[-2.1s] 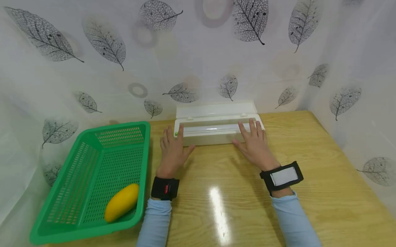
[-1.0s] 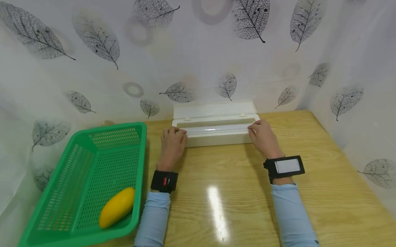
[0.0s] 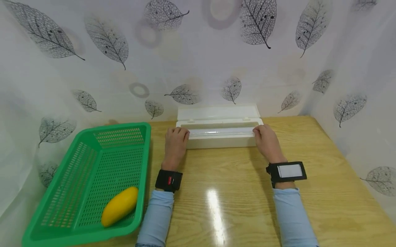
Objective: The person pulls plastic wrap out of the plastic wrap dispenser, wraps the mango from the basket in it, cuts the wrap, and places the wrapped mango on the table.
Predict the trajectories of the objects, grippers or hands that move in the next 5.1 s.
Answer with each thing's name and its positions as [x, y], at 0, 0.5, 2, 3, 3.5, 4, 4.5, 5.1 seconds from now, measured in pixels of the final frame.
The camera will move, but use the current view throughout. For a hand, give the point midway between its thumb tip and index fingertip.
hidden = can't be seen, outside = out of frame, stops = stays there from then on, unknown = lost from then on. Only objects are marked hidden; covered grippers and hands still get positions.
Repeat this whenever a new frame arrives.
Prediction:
left hand: [189, 133] [189, 133] [188, 133] [186, 131] [185, 130] [184, 129] stops
right hand: [255, 131] [256, 131] [259, 132] [261, 130] [263, 129] [264, 127] [266, 126] [268, 125]

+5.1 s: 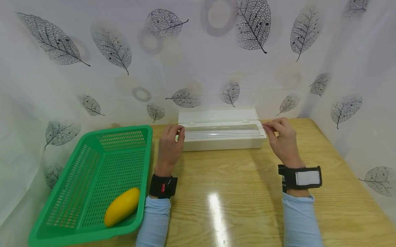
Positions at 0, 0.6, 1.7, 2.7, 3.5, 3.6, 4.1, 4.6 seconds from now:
clear plastic wrap sheet: [223, 131] [223, 131] [224, 130] [225, 130] [226, 133] [226, 134] [228, 137] [228, 142]
left hand: [183, 129] [182, 129] [182, 128] [181, 128] [181, 133] [181, 134] [181, 139] [180, 148]
right hand: [265, 127] [266, 125] [270, 125] [273, 124] [277, 130] [277, 132] [280, 134] [282, 144]

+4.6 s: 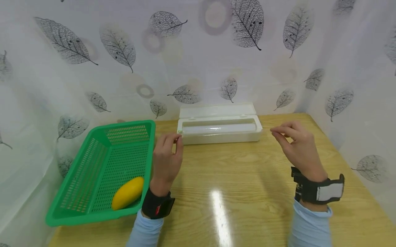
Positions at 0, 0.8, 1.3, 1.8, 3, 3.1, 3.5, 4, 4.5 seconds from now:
clear plastic wrap sheet: [223, 132] [223, 141] [223, 144] [222, 144] [223, 162] [223, 162] stops
left hand: [180, 137] [181, 152] [181, 156] [180, 156] [183, 188] [183, 189] [183, 192] stops
right hand: [274, 133] [275, 146] [276, 150] [278, 151] [269, 185] [268, 187] [264, 188] stops

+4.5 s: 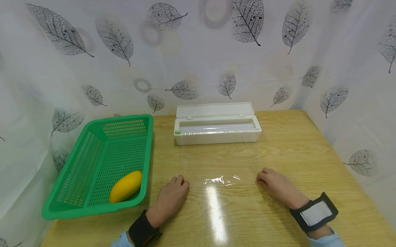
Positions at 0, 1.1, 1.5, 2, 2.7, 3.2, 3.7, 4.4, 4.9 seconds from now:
left hand: [184, 188] [186, 187] [188, 177] [193, 158] [172, 157] [135, 161] [131, 166] [131, 184] [129, 180]
right hand: [259, 183] [260, 182] [258, 174] [249, 150] stops

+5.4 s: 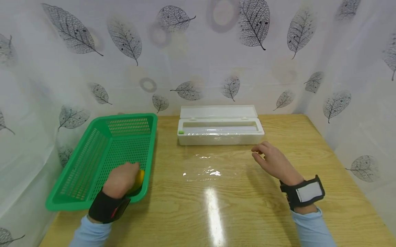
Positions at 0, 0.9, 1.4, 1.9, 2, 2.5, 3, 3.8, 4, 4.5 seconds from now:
yellow mango: [134, 182] [135, 181] [136, 181] [134, 179] [134, 178] [134, 172] [131, 170] [131, 162] [135, 157] [147, 149]

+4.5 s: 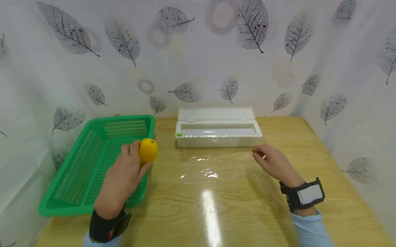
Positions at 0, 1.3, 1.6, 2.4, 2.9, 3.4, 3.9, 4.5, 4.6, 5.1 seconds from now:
yellow mango: [146, 152] [215, 154] [222, 154] [222, 157] [220, 155] [219, 155] [217, 155] [217, 155] [218, 154] [221, 154]
left hand: [145, 153] [214, 155] [224, 156] [222, 158] [221, 156] [198, 161] [181, 179] [184, 177] [184, 174] [217, 145]
right hand: [253, 154] [259, 149] [259, 149] [260, 149] [249, 154] [238, 156] [220, 151] stops

